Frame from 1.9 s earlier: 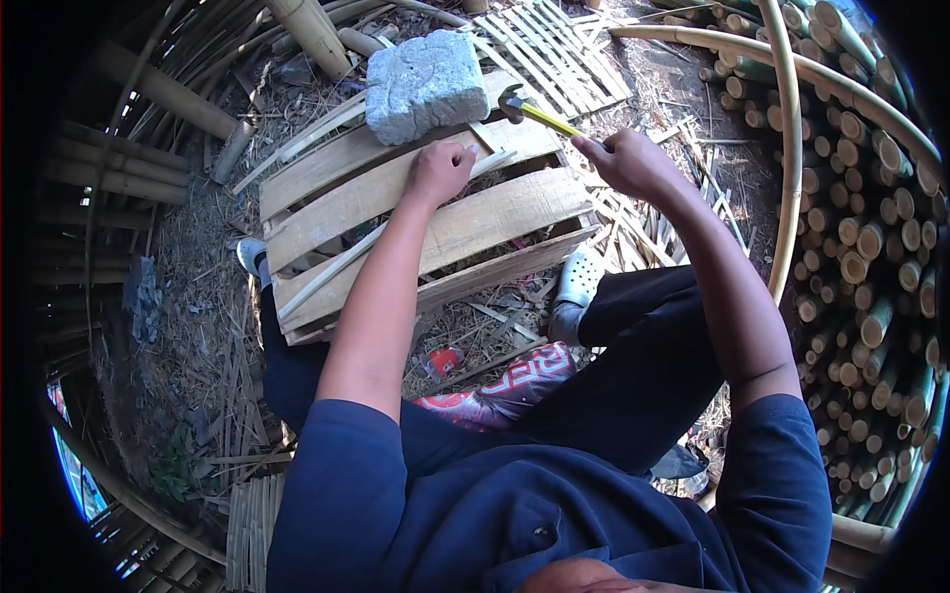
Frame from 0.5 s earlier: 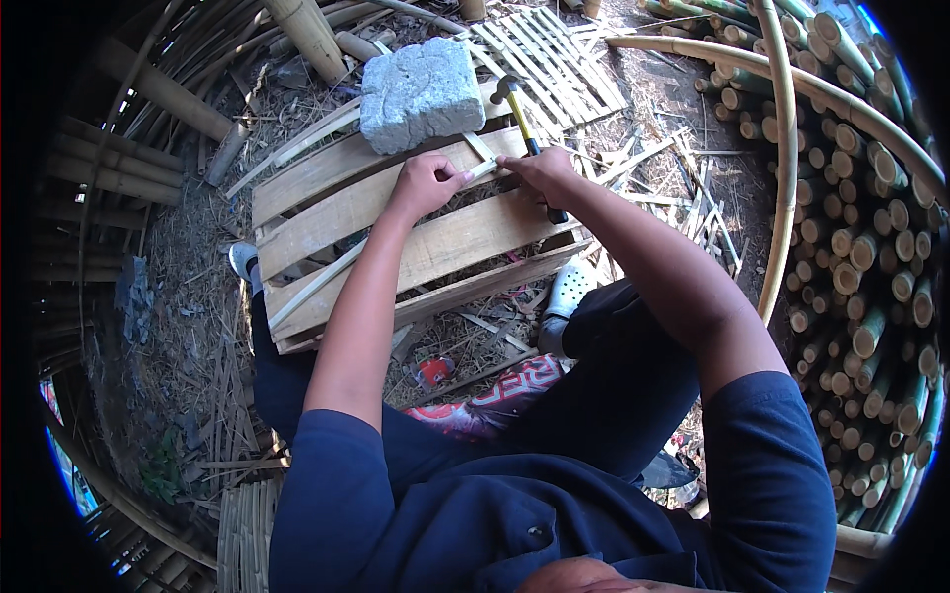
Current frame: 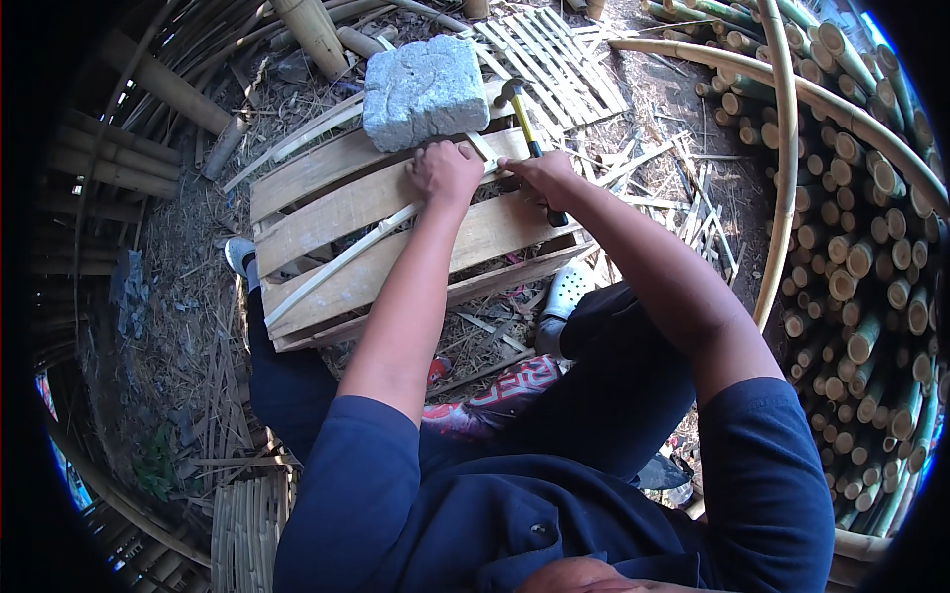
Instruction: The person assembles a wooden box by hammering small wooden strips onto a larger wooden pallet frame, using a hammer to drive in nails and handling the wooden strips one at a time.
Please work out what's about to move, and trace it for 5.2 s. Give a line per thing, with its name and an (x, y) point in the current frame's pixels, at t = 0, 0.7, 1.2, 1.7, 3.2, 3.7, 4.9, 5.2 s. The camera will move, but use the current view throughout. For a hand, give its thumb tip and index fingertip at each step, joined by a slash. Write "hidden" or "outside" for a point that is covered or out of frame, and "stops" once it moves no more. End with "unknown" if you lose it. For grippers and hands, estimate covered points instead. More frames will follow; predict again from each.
yellow-handled claw hammer: (527, 130) (529, 130) (565, 108) (534, 170) (533, 166) (537, 167) (530, 154) (529, 161)
left hand: (460, 150)/(451, 157) (436, 144)/(378, 152) (438, 149)/(382, 153) (441, 149)/(383, 151) (438, 144)/(388, 150) (436, 146)/(386, 149) (437, 144)/(384, 144) (443, 144)/(391, 143)
right hand: (498, 165)/(524, 181) (499, 166)/(527, 181) (581, 123)/(595, 174) (557, 185)/(592, 217) (554, 184)/(588, 213) (558, 188)/(590, 218) (546, 181)/(577, 211) (548, 185)/(581, 217)

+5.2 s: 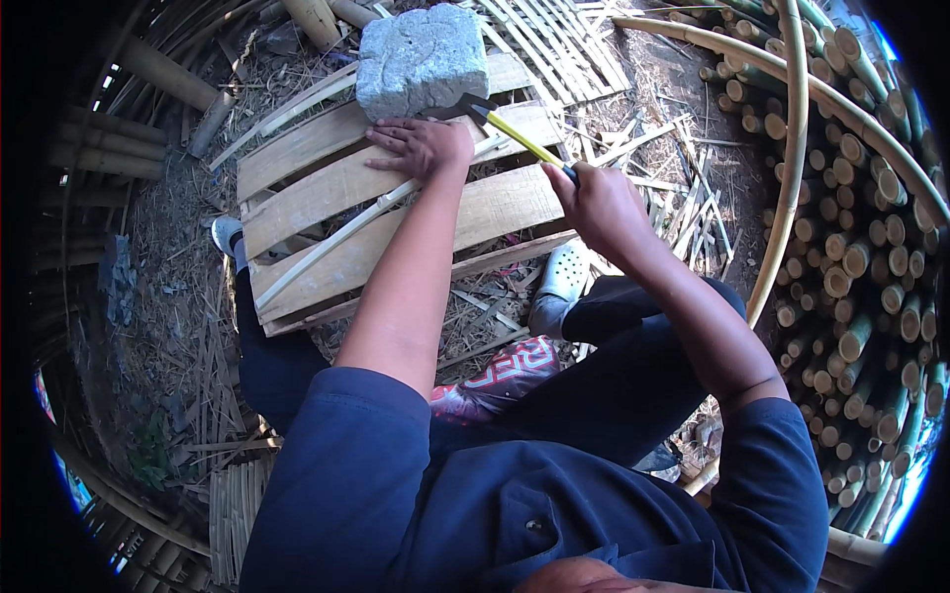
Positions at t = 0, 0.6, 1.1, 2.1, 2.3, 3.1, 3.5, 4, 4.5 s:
yellow-handled claw hammer: (528, 142) (536, 157) (539, 148) (542, 115) (530, 133) (552, 113) (592, 64) (611, 68) (577, 79)
long pale bamboo strip: (378, 206) (378, 209) (381, 208) (382, 208) (376, 210) (373, 205) (373, 205) (369, 202) (357, 212)
left hand: (434, 121)/(380, 121) (436, 125)/(381, 122) (446, 122)/(386, 119) (442, 117)/(381, 113) (433, 123)/(378, 120) (435, 121)/(379, 119) (454, 119)/(448, 103) (481, 139)/(480, 120) (474, 138)/(471, 132)
right hand: (548, 168)/(581, 201) (553, 173)/(587, 209) (555, 172)/(589, 208) (554, 148)/(583, 184) (555, 162)/(587, 200) (558, 137)/(587, 193) (589, 92)/(590, 150) (604, 92)/(603, 153) (576, 96)/(590, 152)

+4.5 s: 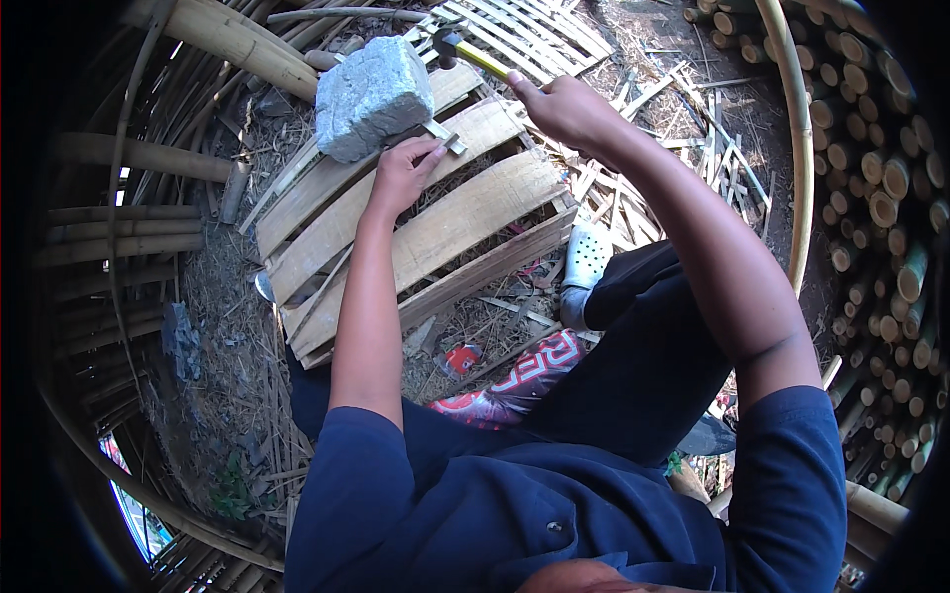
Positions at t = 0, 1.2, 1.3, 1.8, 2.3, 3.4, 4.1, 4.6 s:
yellow-handled claw hammer: (490, 64) (473, 206) stops
grey concrete block: (373, 98) (373, 98) (373, 98) (373, 98) (373, 98) (370, 95) (320, 142) (308, 171)
long pale bamboo strip: (353, 245) (373, 235) stops
left hand: (442, 150)/(441, 144) (454, 167)/(446, 155) (455, 170)/(446, 159) (453, 169)/(446, 159) (456, 167)/(448, 156) (463, 154)/(451, 123) (462, 149)/(458, 144) (468, 150)/(462, 132)
right hand: (507, 79)/(549, 130) (461, 146)/(477, 134) (453, 155)/(468, 140) (453, 145)/(469, 136) (454, 144)/(479, 139) (396, 83)/(430, 90) (343, 124)/(386, 125) (325, 186)/(367, 190)

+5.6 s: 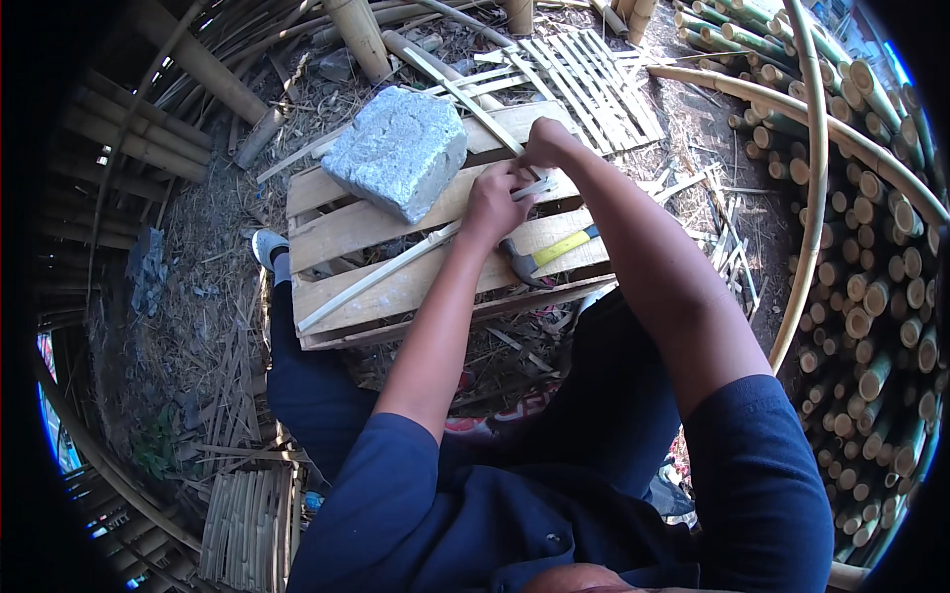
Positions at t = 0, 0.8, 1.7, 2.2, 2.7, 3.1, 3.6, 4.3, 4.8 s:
long pale bamboo strip: (425, 246) (423, 257) (417, 262) (405, 242) (412, 243) (415, 242) (413, 244) (399, 252) (402, 252)
shorter flat bamboo strip: (472, 108) (486, 129) (510, 119) (506, 128) (510, 125) (515, 121) (516, 119) (530, 176) (530, 176)
left hand: (535, 193)/(528, 181) (527, 217)/(518, 205) (514, 225)/(509, 214) (510, 218)/(510, 210) (508, 226)/(509, 216) (508, 225)/(510, 213) (505, 223)/(505, 215) (496, 224)/(483, 182) (512, 223)/(510, 219)
right hand: (514, 165)/(536, 154) (534, 193)/(546, 174) (538, 191)/(542, 184) (541, 189)/(547, 186) (540, 188)/(549, 189) (533, 193)/(544, 195) (534, 192)/(544, 186) (365, 217)/(426, 117) (416, 129)/(442, 146)

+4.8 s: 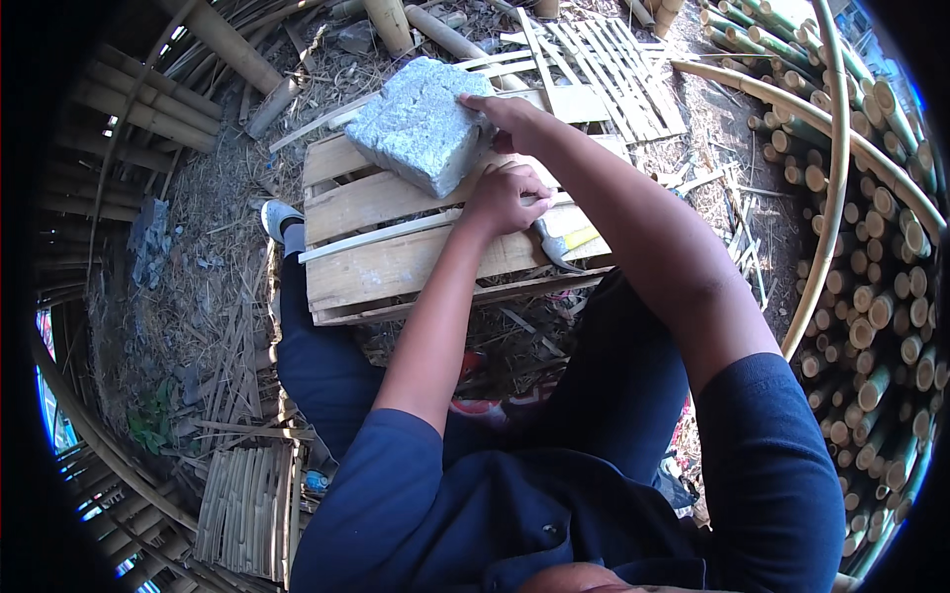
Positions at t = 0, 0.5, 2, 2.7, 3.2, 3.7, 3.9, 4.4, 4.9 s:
yellow-handled claw hammer: (583, 236) (583, 236) (583, 236) (592, 230) (636, 213) (651, 189) (643, 198) (644, 203) (639, 192)
grey concrete block: (422, 123) (414, 121) (544, 82) stops
left hand: (547, 202)/(545, 197) (544, 202)/(541, 195) (550, 201)/(547, 196) (506, 146)/(501, 144) (502, 156)/(458, 136) (498, 156)/(453, 138) unknown
right hand: (454, 97)/(477, 118) (434, 93)/(454, 110) (576, 69)/(566, 89) (641, 226)/(631, 195) (656, 226)/(685, 246) (662, 208)/(689, 244) (658, 217)/(692, 252) (652, 217)/(690, 252) (648, 212)/(680, 250)

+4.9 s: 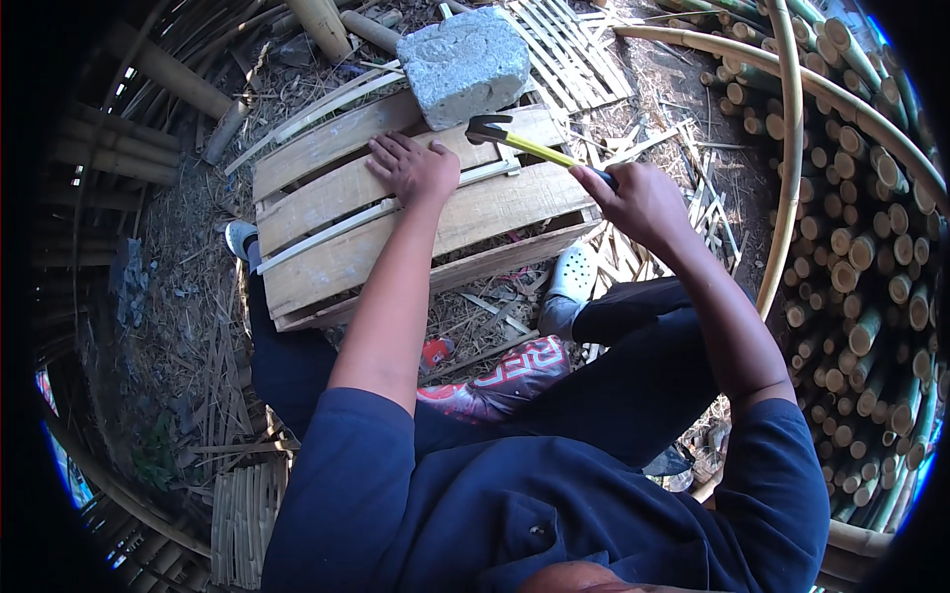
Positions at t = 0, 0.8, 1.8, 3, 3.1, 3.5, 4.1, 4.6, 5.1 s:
yellow-handled claw hammer: (543, 151) (545, 164) (547, 151) (547, 172) (534, 145) (532, 135) (544, 142) (549, 160) (549, 172)
right hand: (574, 174)/(619, 208) (578, 185)/(626, 219) (576, 182)/(625, 218) (573, 190)/(622, 225) (570, 172)/(622, 214) (563, 175)/(613, 216) (568, 176)/(618, 215) (575, 183)/(625, 218) (571, 192)/(612, 221)

